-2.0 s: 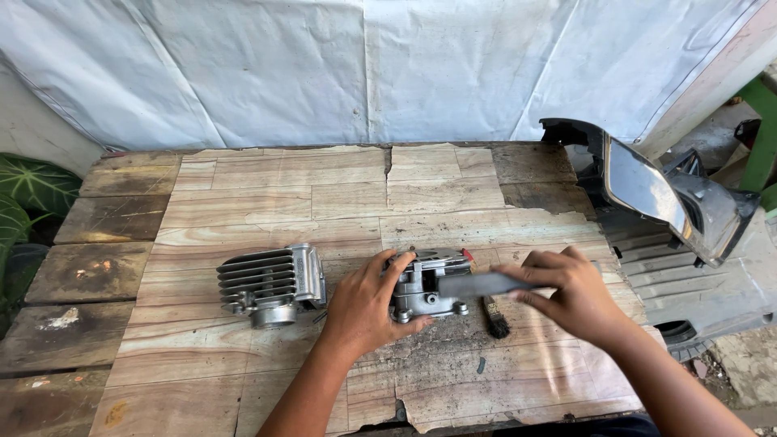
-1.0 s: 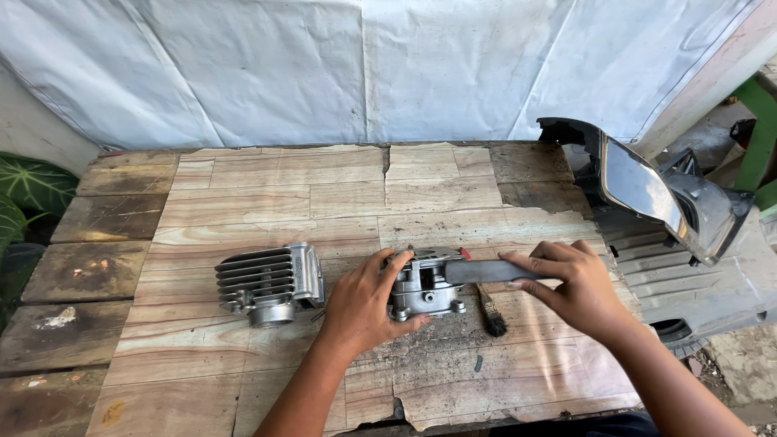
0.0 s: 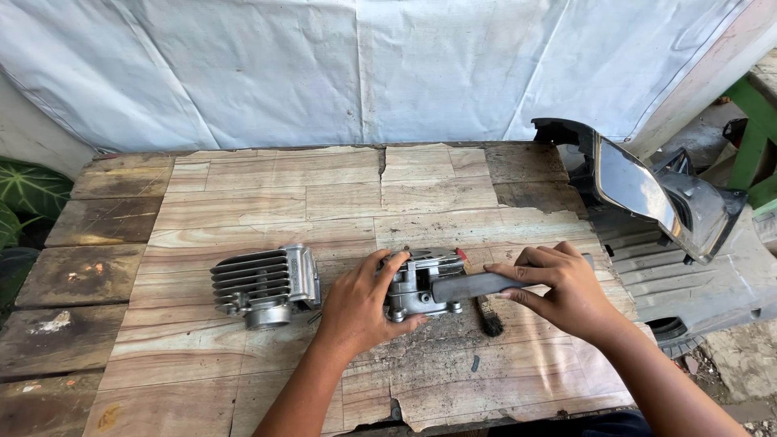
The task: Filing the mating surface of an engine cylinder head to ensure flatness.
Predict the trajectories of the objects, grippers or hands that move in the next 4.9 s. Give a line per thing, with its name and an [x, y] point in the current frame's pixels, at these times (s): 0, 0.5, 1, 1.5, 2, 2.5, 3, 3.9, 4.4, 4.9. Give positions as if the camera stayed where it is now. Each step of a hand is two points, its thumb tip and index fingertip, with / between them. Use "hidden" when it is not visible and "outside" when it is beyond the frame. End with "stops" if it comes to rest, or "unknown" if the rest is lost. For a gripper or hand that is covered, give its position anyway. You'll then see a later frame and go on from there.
gray flat-backed wire brush: [498, 280] [506, 262] [502, 267] [495, 276] [497, 280] [507, 255] [476, 246] [443, 284] stops
left hand: [423, 317]/[407, 250] [422, 319]/[407, 249] [424, 317]/[408, 250] [425, 318]/[409, 249] [424, 317]/[408, 248] [424, 315]/[407, 247] [422, 316]/[407, 248] [423, 314]/[389, 243] [425, 317]/[388, 255] [410, 306]/[387, 255]
right hand: [501, 292]/[493, 266] [510, 280]/[504, 252] [506, 283]/[499, 256] [499, 291]/[491, 264] [509, 285]/[501, 260] [512, 276]/[506, 248] [485, 282]/[476, 241] [476, 301]/[463, 269] stops

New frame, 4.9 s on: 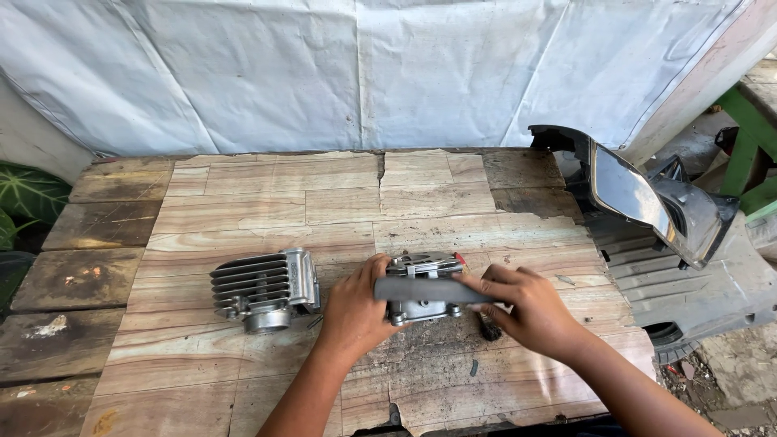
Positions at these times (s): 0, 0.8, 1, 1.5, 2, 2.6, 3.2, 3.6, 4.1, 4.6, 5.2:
gray flat-backed wire brush: [441, 290] [444, 291] [442, 292] [443, 285] [448, 274] [442, 290] [444, 291] [453, 274] [451, 284] [464, 260] [456, 267]
right hand: [475, 302]/[463, 274] [476, 304]/[465, 274] [477, 299]/[464, 271] [475, 304]/[463, 271] [476, 297]/[465, 264] [476, 300]/[463, 270] [479, 299]/[468, 270] [483, 290]/[471, 261] [483, 293]/[472, 265] [491, 286]/[476, 251] [486, 292]/[470, 255]

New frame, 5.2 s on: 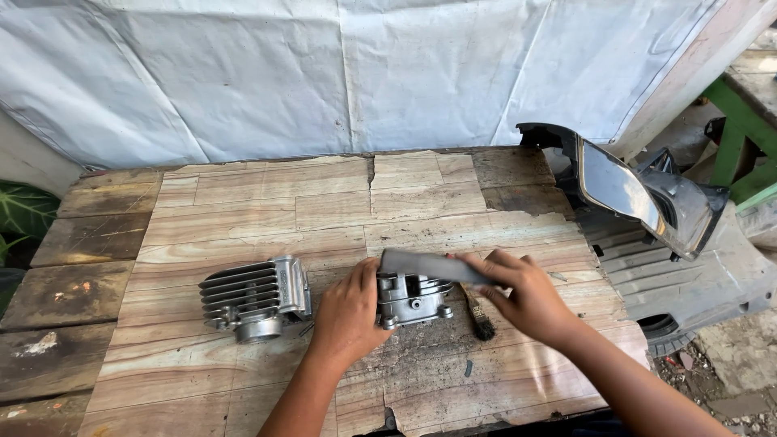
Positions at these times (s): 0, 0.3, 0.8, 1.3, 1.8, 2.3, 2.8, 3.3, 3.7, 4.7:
gray flat-backed wire brush: [446, 268] [437, 278] [449, 261] [436, 282] [451, 256] [437, 273] [448, 258] [445, 249] [441, 276] [442, 270]

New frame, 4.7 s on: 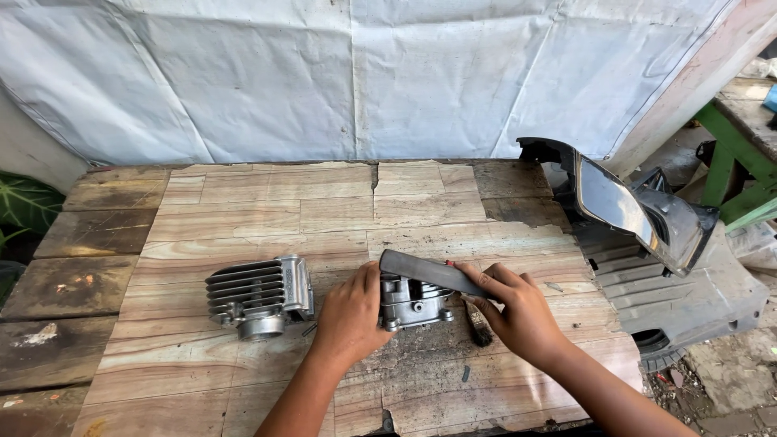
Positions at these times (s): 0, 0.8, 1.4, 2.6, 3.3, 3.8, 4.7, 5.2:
gray flat-backed wire brush: [444, 276] [432, 294] [437, 286] [452, 263] [468, 253] [437, 279] [433, 291] [457, 259]
right hand: [474, 303]/[460, 267] [470, 309]/[452, 273] [473, 303]/[459, 268] [476, 295]/[465, 256] [493, 273]/[476, 283] [466, 306]/[449, 266] [471, 302]/[451, 270] [478, 291]/[466, 255]

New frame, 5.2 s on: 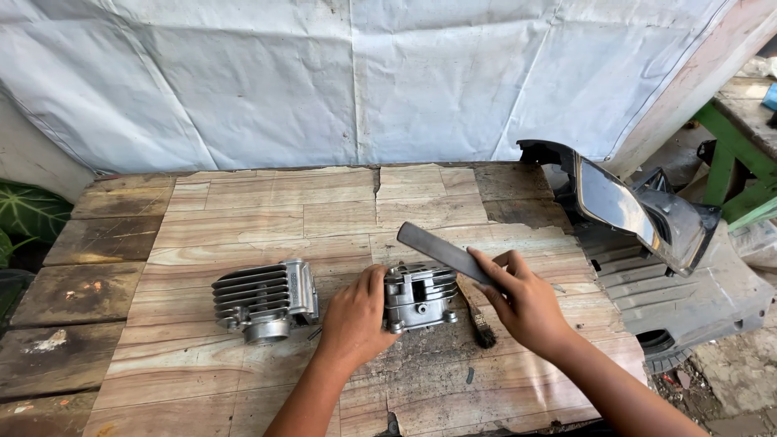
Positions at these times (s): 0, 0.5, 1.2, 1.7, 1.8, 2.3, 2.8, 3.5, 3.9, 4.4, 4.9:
gray flat-backed wire brush: [458, 259] [440, 282] [448, 267] [434, 286] [440, 277] [450, 259] [446, 261] [446, 262] [436, 283] [445, 276] [463, 256]
right hand: [479, 290]/[467, 254] [472, 298]/[454, 267] [474, 290]/[461, 257] [468, 299]/[453, 264] [470, 295]/[455, 262] [474, 290]/[468, 248] [468, 287]/[454, 256] [468, 288]/[454, 260] [467, 303]/[446, 275] [473, 299]/[451, 273] [479, 283]/[463, 258]

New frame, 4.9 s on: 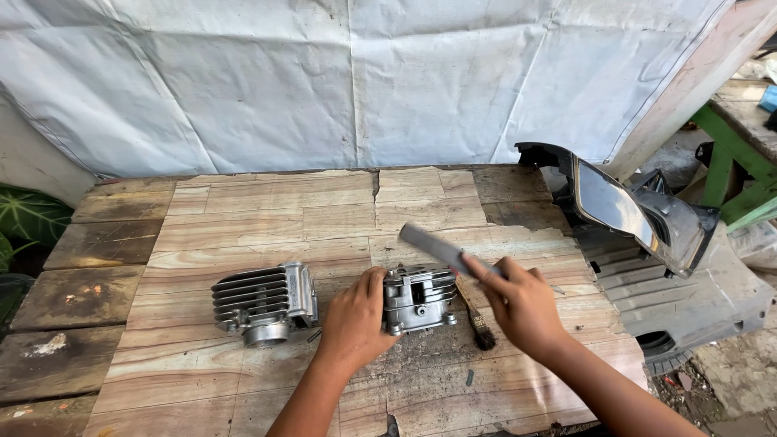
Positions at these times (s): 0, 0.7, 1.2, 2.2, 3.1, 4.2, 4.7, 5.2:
gray flat-backed wire brush: [461, 260] [460, 263] [441, 282] [451, 275] [443, 287] [461, 259] [437, 292] [455, 268]
right hand: [478, 286]/[462, 262] [479, 289]/[461, 262] [471, 295]/[448, 275] [478, 292]/[453, 272] [474, 302]/[450, 281] [478, 288]/[460, 260] [472, 303]/[446, 282] [480, 290]/[459, 266]

